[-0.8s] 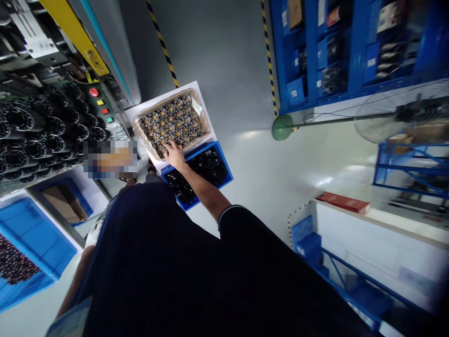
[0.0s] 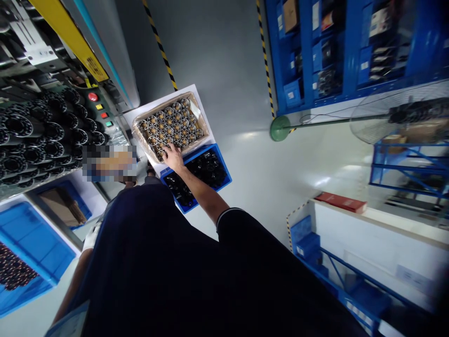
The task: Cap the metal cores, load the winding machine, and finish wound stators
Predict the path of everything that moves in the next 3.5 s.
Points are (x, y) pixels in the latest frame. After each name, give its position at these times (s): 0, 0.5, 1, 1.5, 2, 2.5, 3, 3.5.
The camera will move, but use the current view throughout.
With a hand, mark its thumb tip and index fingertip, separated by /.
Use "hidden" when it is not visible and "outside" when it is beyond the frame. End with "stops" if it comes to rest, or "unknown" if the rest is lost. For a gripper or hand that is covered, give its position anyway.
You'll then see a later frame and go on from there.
blue-handled cutters: hidden outside outside outside outside (65, 187) (121, 170) (120, 177)
right hand: (165, 154)/(161, 147) (167, 154)/(165, 155) (155, 156)/(159, 151) (113, 193)/(111, 195) (95, 195)/(91, 195) (92, 185)/(92, 171) (117, 179)/(112, 163) unknown

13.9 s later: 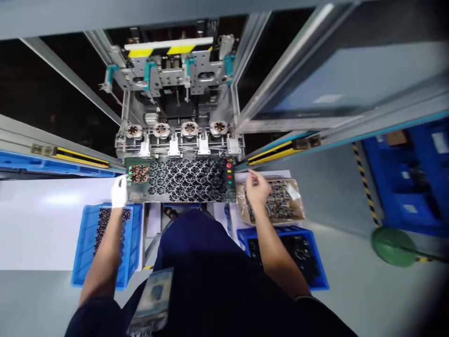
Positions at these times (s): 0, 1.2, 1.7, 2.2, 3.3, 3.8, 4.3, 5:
copper-wound stator: (133, 130) (138, 132) (122, 153) (137, 192) hidden hidden hidden hidden
copper-wound stator: (161, 129) (162, 130) (142, 178) hidden hidden hidden hidden hidden
copper-wound stator: (190, 128) (190, 128) (190, 128) (190, 128) (191, 129) (188, 126) (187, 128) (129, 197)
copper-wound stator: (219, 127) (219, 127) (219, 127) (219, 127) (219, 127) hidden hidden (171, 211)
right hand: (247, 175)/(243, 169) (159, 146)/(164, 141) (145, 186)/(149, 181) unknown

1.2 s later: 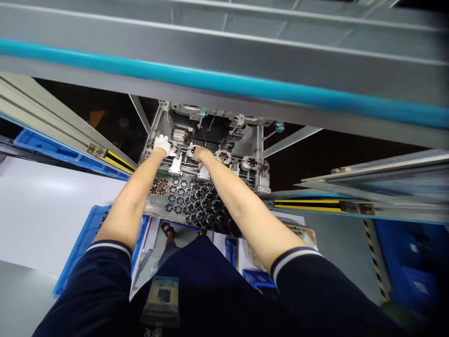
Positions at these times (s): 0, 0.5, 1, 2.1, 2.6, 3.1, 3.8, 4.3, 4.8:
copper-wound stator: (170, 146) (153, 164) (150, 204) hidden hidden hidden hidden hidden hidden
copper-wound stator: (195, 151) (170, 194) hidden hidden hidden hidden hidden hidden hidden
copper-wound stator: (223, 156) (223, 156) (223, 156) (222, 156) (221, 153) (217, 154) (148, 210) (148, 206) hidden
copper-wound stator: (251, 162) (251, 162) (251, 162) (251, 162) hidden hidden (191, 238) (157, 209) hidden
left hand: (180, 156)/(170, 147) (161, 173)/(154, 172) (155, 212)/(153, 207) (227, 161)/(227, 158) (225, 158)/(221, 155) (223, 163)/(220, 155) (154, 216)/(148, 214) (152, 212)/(150, 207) (172, 213)/(162, 194)
right hand: (187, 164)/(191, 160) (170, 204)/(173, 198) unknown

